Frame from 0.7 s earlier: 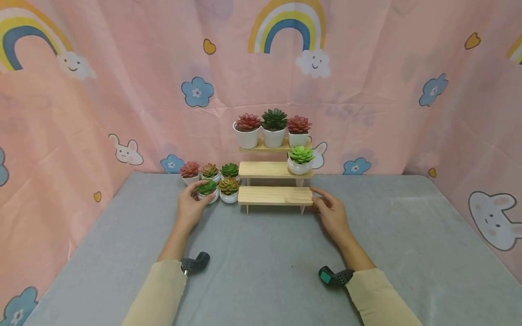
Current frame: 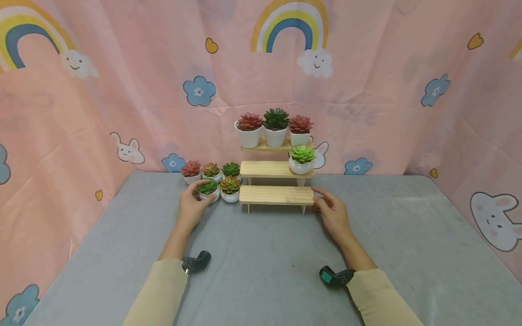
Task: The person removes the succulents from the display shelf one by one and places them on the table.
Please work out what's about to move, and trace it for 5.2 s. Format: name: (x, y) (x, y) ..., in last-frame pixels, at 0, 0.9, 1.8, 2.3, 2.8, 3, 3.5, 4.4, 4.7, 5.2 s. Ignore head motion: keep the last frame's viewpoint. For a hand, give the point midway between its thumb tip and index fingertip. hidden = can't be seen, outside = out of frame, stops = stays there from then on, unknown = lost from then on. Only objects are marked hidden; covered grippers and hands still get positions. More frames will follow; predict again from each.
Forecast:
left hand: (221, 188) (221, 188) (251, 161) (281, 158) (303, 161) (306, 160) (317, 159) (315, 157) (315, 158) (308, 160)

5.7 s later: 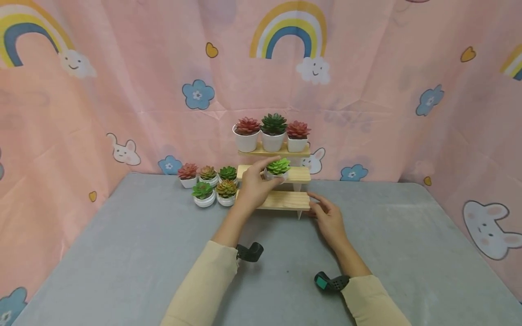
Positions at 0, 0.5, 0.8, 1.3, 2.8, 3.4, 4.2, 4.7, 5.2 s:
lime green succulent in white pot: (278, 169) (253, 173) (235, 172) (199, 169) (175, 176) (177, 185) (181, 192) stops
left hand: (289, 167) (266, 169) (248, 169) (212, 166) (187, 173) (189, 180) (193, 187) stops

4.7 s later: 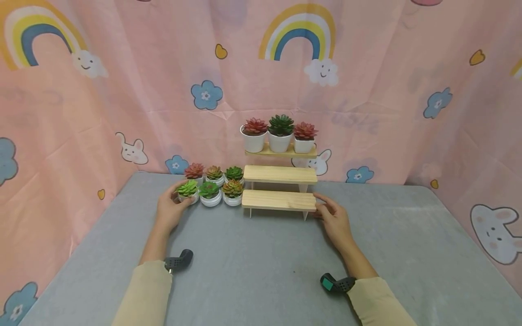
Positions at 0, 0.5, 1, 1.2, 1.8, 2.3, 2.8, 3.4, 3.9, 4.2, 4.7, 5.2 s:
red succulent in round white pot: (254, 135) (254, 135) (254, 135) (254, 135) (254, 135) (254, 135) (255, 135) (255, 135) (253, 139) (250, 141) (247, 150) (237, 170)
left hand: (199, 188) (200, 186) (205, 172) (212, 165) (243, 139) (259, 128) (269, 129) (270, 130) (269, 134) (267, 136) (264, 147) (253, 166)

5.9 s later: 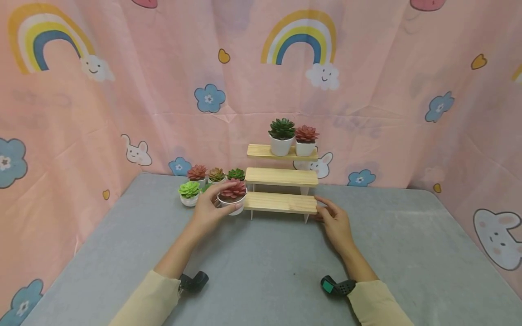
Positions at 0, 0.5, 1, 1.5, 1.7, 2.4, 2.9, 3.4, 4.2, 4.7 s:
red succulent in round white pot: (232, 197) (230, 202) (230, 206) (229, 208) (230, 209) (229, 211) (229, 212) stops
left hand: (247, 192) (245, 199) (245, 204) (245, 207) (245, 208) (244, 210) (243, 211) (244, 211) (241, 204) (247, 180)

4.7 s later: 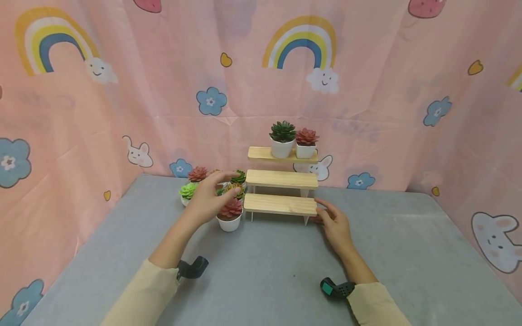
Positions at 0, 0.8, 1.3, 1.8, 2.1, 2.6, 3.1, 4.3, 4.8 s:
dark green succulent in round white pot: (282, 139) (282, 139) (282, 139) (283, 138) (283, 139) (283, 140) (280, 143) (240, 176) (203, 182)
left hand: (248, 182) (281, 142) (293, 130) (297, 129) (300, 135) (299, 135) (295, 138) (257, 173) (221, 178)

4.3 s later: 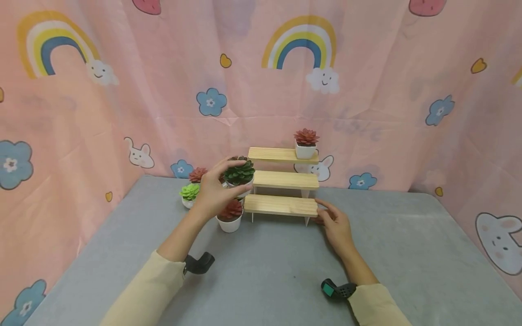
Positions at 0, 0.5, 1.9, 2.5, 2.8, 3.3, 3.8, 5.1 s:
dark green succulent in round white pot: (240, 177) (202, 183) (200, 203) (203, 208) (202, 209) (201, 210) (202, 211) hidden
left hand: (257, 173) (220, 178) (217, 197) (220, 204) (220, 204) (219, 204) (217, 190) (288, 141)

